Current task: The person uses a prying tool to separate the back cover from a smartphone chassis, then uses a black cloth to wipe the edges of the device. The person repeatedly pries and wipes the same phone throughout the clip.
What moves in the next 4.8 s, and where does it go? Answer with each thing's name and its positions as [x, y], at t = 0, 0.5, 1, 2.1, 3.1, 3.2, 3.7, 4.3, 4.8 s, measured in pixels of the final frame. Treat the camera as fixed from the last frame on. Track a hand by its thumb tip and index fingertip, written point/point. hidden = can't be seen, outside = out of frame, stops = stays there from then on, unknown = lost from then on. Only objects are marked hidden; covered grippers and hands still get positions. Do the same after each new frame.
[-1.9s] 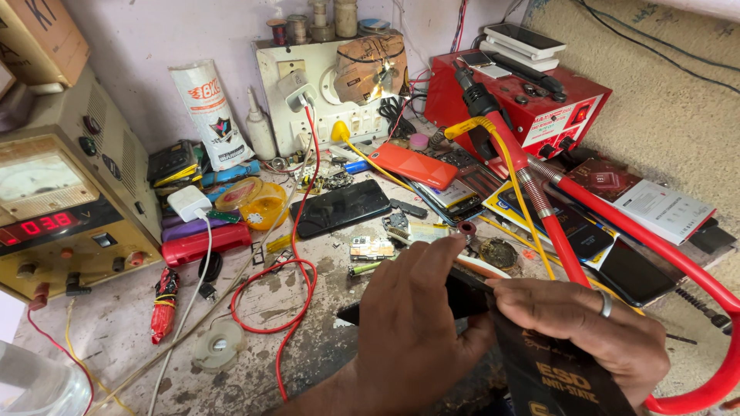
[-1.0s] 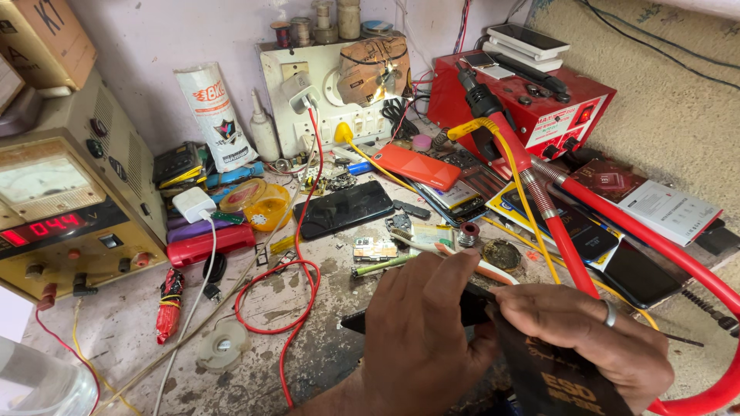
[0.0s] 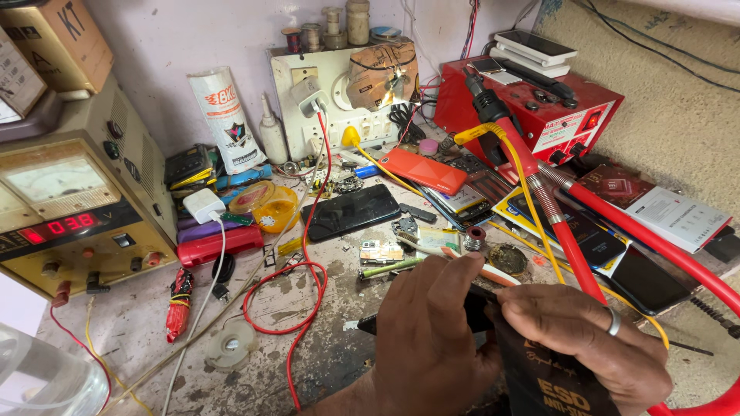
black smartphone: [475, 312] [472, 313] [472, 316] [474, 320] [490, 320] [492, 322] [499, 325] [496, 315] [492, 313]
thin black ESD-printed prying sheet: [553, 379] [545, 378] [548, 382] [541, 382] [596, 351] [602, 349] [562, 382] [634, 289] [660, 313]
left hand: [502, 314]/[468, 256] [523, 320]/[464, 253] [525, 325]/[469, 254] [522, 334]/[470, 267] [512, 327]/[471, 236] [517, 333]/[473, 244] [516, 333]/[484, 266] [509, 321]/[478, 230] [533, 325]/[466, 216]
right hand: [525, 358]/[518, 308] [509, 338]/[515, 303] [512, 352]/[515, 313] [517, 358]/[511, 316] [518, 306]/[534, 284] [522, 314]/[535, 291] [565, 358]/[539, 311] [531, 300]/[545, 283] [576, 307]/[608, 269]

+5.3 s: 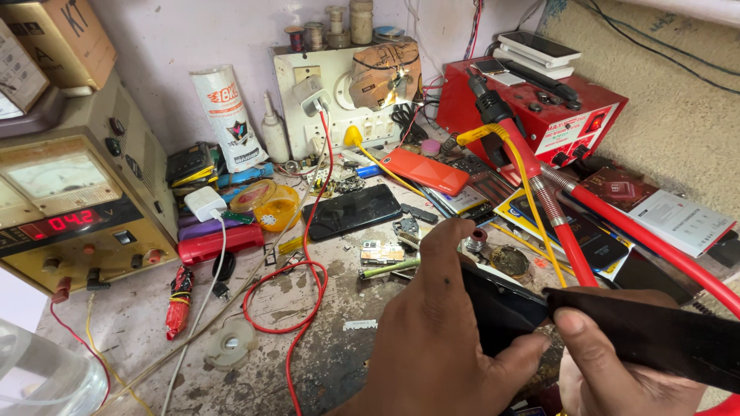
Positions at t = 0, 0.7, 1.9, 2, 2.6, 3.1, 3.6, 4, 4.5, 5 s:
black smartphone: [495, 317] [528, 357] [536, 362] [537, 365] [547, 367] [549, 367] [546, 369] [511, 336] [494, 312] [497, 311]
thin black ESD-printed prying sheet: [659, 337] [678, 304] [703, 319] [705, 322] [714, 327] [715, 329] [713, 327] [698, 306] [673, 325] [666, 344]
left hand: [538, 342]/[455, 220] [536, 317]/[511, 259] [557, 337]/[522, 281] [567, 336]/[526, 281] [562, 345]/[522, 294] [570, 345]/[531, 285] [571, 341]/[503, 257] [524, 292]/[483, 232] [501, 274]/[496, 245] [503, 276]/[489, 250]
right hand: [567, 319]/[586, 310] [593, 293]/[655, 247] [621, 304]/[688, 253] [622, 306]/[695, 252] [630, 308]/[663, 286] [626, 304]/[660, 273] [625, 311]/[662, 269] [596, 291]/[669, 267] [561, 292]/[603, 272] [549, 295]/[565, 282]

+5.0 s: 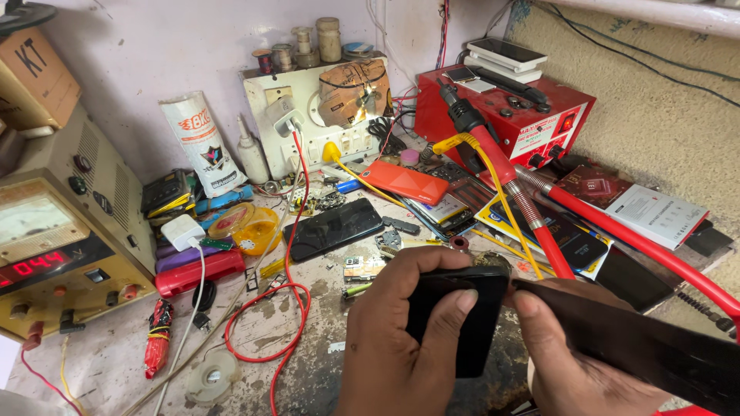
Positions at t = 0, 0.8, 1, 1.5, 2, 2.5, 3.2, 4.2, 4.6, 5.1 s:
black smartphone: [466, 326] [440, 313] [438, 315] [444, 316] [441, 315] [445, 315] [436, 311] [407, 296] [410, 297] [401, 293]
thin black ESD-printed prying sheet: [636, 344] [556, 362] [558, 366] [555, 363] [558, 362] [560, 357] [556, 347] [521, 357] [515, 354] [516, 347]
left hand: [469, 290]/[456, 264] [489, 309]/[439, 278] [488, 311]/[440, 277] [490, 317]/[452, 292] [483, 314]/[444, 284] [478, 322]/[440, 290] [473, 311]/[440, 283] [426, 297]/[408, 269] [432, 299]/[415, 259] [431, 273]/[428, 282]
right hand: [523, 302]/[538, 287] [510, 322]/[523, 298] [514, 330]/[531, 325] [509, 326]/[534, 321] [497, 319]/[519, 304] [498, 316]/[513, 302] [492, 306]/[511, 297] [450, 315]/[461, 303] [449, 312]/[462, 306] [446, 306]/[460, 294]

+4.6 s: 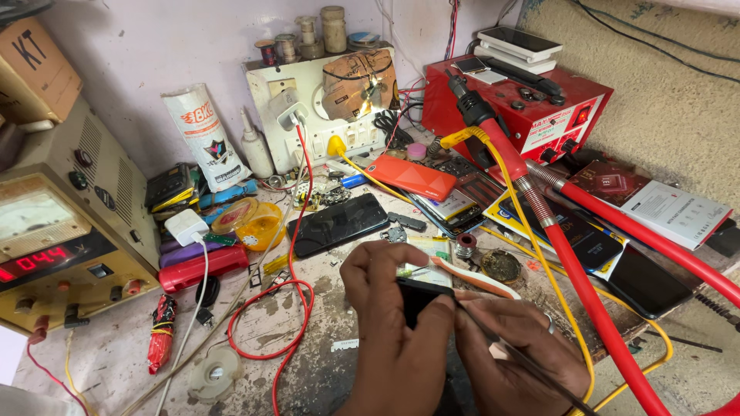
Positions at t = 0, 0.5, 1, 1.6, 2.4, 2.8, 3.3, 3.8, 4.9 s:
black smartphone: [416, 300] [407, 296] [433, 323] [432, 325] [427, 325] [422, 314] [394, 304] [375, 291] [363, 278]
thin black ESD-printed prying sheet: [526, 361] [527, 354] [522, 353] [521, 346] [504, 343] [490, 332] [473, 321] [458, 318] [453, 319]
left hand: [439, 302]/[422, 261] [438, 277]/[435, 284] [440, 269]/[430, 285] [440, 270]/[427, 288] [437, 266]/[426, 282] [433, 258]/[419, 273] [402, 239]/[399, 261] [376, 221]/[384, 247] [349, 210]/[365, 224]
right hand: [456, 315]/[471, 310] [453, 310]/[468, 297] [454, 307]/[470, 292] [452, 312]/[471, 305] [447, 331]/[458, 319] [437, 335]/[443, 318] [425, 331]/[435, 315] [419, 332]/[430, 314] [416, 334]/[428, 318]

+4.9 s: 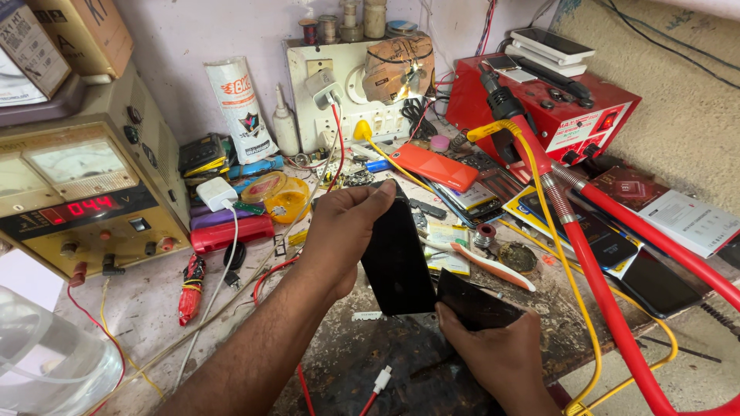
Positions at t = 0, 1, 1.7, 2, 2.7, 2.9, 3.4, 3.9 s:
black smartphone: [395, 254] [394, 253] [417, 270] [422, 276] [455, 284] [458, 285] [486, 293] [493, 303]
thin black ESD-printed prying sheet: [476, 304] [472, 297] [495, 274] [512, 289] [542, 327] [539, 327] [541, 354] [558, 361]
left hand: [390, 187]/[402, 203] [382, 185]/[392, 208] [417, 206]/[423, 229] [428, 217]/[425, 242] [456, 236]/[462, 249] [457, 245]/[463, 250] [480, 259]/[489, 259] [480, 273]/[495, 272]
right hand: [439, 314]/[450, 302] [438, 310]/[449, 303] [446, 276]/[453, 267] [448, 271]/[458, 257] [476, 276]/[497, 264] [478, 274]/[499, 264] [518, 334]/[526, 286] [512, 313]/[539, 292]

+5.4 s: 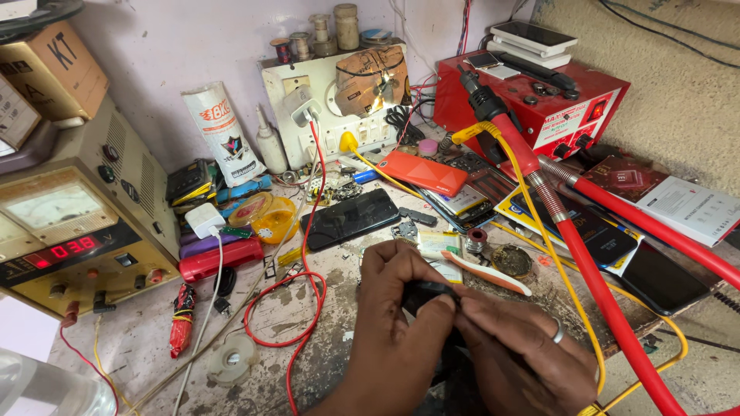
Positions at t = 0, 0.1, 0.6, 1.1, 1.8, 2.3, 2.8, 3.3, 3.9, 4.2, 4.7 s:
black smartphone: [421, 298] [425, 297] [430, 308] [424, 304] [420, 297] [419, 305] [422, 305] [434, 305] [440, 307] [440, 310] [446, 317]
thin black ESD-printed prying sheet: [520, 370] [514, 364] [504, 362] [473, 372] [449, 370] [463, 378] [463, 380] [479, 377] [478, 384] [470, 389] [479, 393]
left hand: [443, 304]/[435, 288] [449, 301]/[442, 286] [414, 278]/[412, 275] [412, 278]/[415, 277] [408, 273]/[407, 287] [403, 273]/[409, 276] [407, 276]/[413, 276] [417, 288]/[425, 288] [425, 300]/[432, 294] [424, 300]/[432, 295] [424, 303]/[437, 298]
right hand: [454, 309]/[476, 300] [455, 308]/[477, 300] [448, 315]/[464, 303] [473, 325]/[452, 297] [455, 320]/[455, 296] [464, 348]/[451, 319] [459, 337]/[452, 305] [449, 328]/[470, 319] [460, 350]/[474, 322] [479, 382]/[472, 343] [472, 391]/[472, 353]

